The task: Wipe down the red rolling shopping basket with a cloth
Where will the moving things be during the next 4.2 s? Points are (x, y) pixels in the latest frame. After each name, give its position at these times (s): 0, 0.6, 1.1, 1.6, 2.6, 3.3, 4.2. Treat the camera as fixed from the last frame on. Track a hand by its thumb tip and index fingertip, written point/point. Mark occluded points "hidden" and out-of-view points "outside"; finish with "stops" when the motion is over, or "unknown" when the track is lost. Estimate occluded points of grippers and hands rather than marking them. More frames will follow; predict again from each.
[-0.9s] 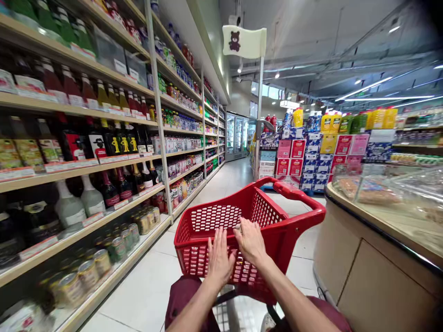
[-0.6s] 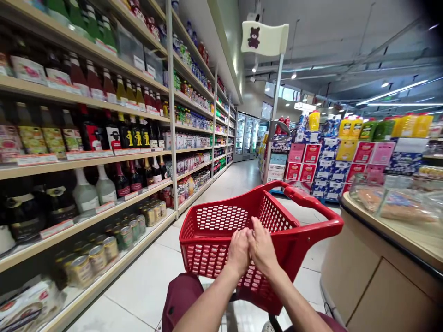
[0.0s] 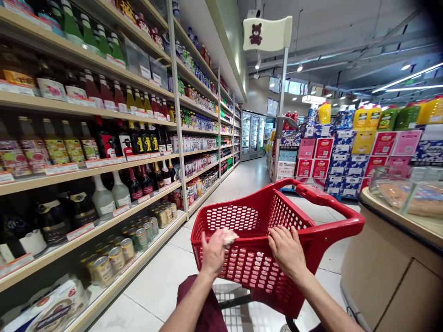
small crumpled whitish cloth: (229, 237) (200, 235) (210, 234) (210, 234) (232, 232) (234, 232) (213, 231)
left hand: (218, 244)/(226, 233) (197, 244)/(202, 232) (206, 242)/(210, 229) (206, 241)/(209, 229) (224, 239)/(230, 227) (225, 238)/(230, 227) (209, 239)/(212, 226)
right hand: (269, 236)/(266, 230) (270, 238)/(266, 231) (279, 235)/(276, 227) (277, 238)/(272, 229) (284, 238)/(278, 227) stops

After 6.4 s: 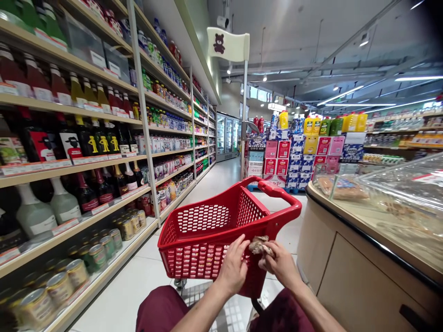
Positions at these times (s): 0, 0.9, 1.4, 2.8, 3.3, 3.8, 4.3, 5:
small crumpled whitish cloth: (260, 246) (285, 210) (276, 221) (188, 258) (168, 277) (164, 252) (191, 260) (217, 238)
left hand: (242, 264)/(250, 241) (255, 253)/(252, 244) (227, 272)/(234, 255) (185, 267)/(185, 254) (175, 276)/(182, 276) (144, 278)/(148, 262) (168, 279)/(174, 255) (192, 273)/(197, 249)
right hand: (268, 247)/(262, 241) (284, 225)/(280, 214) (275, 239)/(267, 229) (196, 259)/(188, 245) (175, 289)/(166, 276) (168, 273)/(158, 270) (188, 271)/(178, 266) (215, 259)/(205, 250)

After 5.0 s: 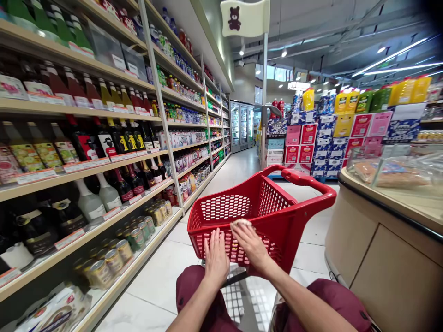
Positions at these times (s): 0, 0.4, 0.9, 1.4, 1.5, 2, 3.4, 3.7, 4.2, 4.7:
small crumpled whitish cloth: (242, 225) (259, 221) (277, 235) (296, 226) (309, 201) (300, 198) (277, 204) (281, 201) (264, 209) (241, 218)
left hand: (220, 256)/(223, 235) (232, 251)/(237, 231) (251, 248)/(256, 228) (262, 246)/(268, 226) (261, 244)/(267, 224) (246, 242)/(248, 220) (243, 248)/(244, 224) (237, 248)/(237, 225) (222, 250)/(221, 227) (203, 252)/(202, 230)
right hand: (242, 244)/(231, 236) (260, 241)/(249, 232) (282, 241)/(269, 231) (307, 238)/(293, 227) (312, 227)/(300, 214) (306, 206)/(293, 194) (278, 217)/(265, 207) (278, 218)/(265, 205) (262, 225)/(250, 213) (242, 232)/(230, 220)

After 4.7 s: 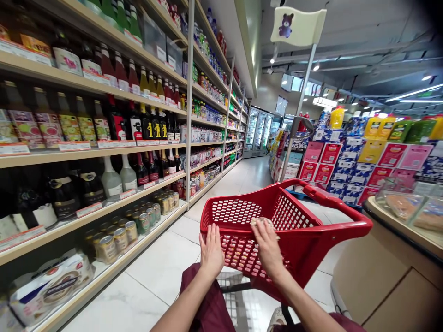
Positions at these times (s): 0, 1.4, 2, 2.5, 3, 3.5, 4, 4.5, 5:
small crumpled whitish cloth: (262, 224) (251, 227) (270, 253) (303, 236) (336, 223) (352, 216) (323, 217) (326, 214) (350, 214)
left hand: (215, 250)/(217, 227) (216, 248)/(218, 226) (242, 252)/(250, 230) (265, 253)/(274, 231) (281, 254)/(292, 233) (269, 251)/(274, 228) (274, 251)/(276, 229) stops
right hand: (260, 239)/(249, 224) (250, 252)/(241, 241) (269, 261)/(260, 250) (305, 255)/(294, 242) (334, 252)/(323, 237) (346, 230)/(332, 213) (333, 228)/(317, 217) (332, 229)/(316, 216) (339, 231)/(324, 215)

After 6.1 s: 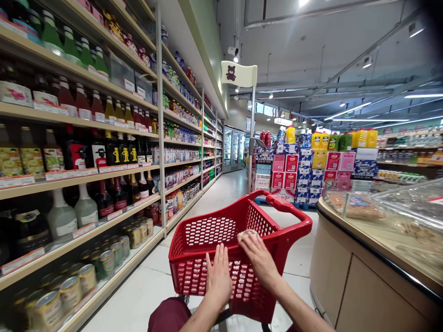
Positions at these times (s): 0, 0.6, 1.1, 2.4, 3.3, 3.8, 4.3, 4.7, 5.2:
small crumpled whitish cloth: (246, 236) (263, 228) (234, 241) (181, 264) (214, 260) (236, 273) (269, 257) (282, 255) (262, 227)
left hand: (223, 276)/(226, 248) (220, 274)/(222, 249) (208, 277)/(211, 252) (159, 296)/(159, 268) (197, 282)/(202, 254) (217, 278)/(223, 251) (238, 273)/(245, 248) (240, 271)/(247, 247) (231, 269)/(235, 244)
right hand: (259, 249)/(244, 237) (259, 246)/(247, 231) (238, 256)/(226, 244) (187, 285)/(177, 276) (221, 277)/(212, 267) (246, 280)/(237, 270) (280, 268)/(271, 254) (294, 262)/(286, 248) (259, 238)/(256, 225)

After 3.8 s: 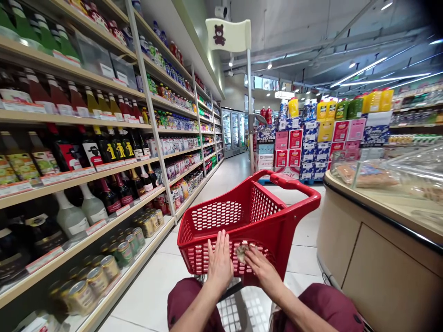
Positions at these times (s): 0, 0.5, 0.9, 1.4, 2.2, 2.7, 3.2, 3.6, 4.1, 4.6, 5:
small crumpled whitish cloth: (243, 252) (274, 234) (288, 231) (265, 206) (244, 223) (223, 232) (238, 226) (258, 217) (273, 210) (291, 201) (270, 213)
left hand: (224, 258)/(228, 233) (244, 252)/(249, 229) (246, 250)/(251, 227) (237, 249)/(239, 225) (219, 252)/(219, 229) (206, 257)/(207, 234) (219, 259)/(220, 235) (233, 257)/(233, 232) stops
right hand: (253, 258)/(243, 249) (287, 243)/(277, 231) (301, 237)/(292, 224) (263, 217)/(259, 206) (248, 228)/(239, 221) (231, 236)/(221, 229) (257, 231)/(241, 222) (274, 223)/(259, 213) (286, 216)/(273, 206) (294, 214)/(282, 201) (280, 226)/(266, 212)

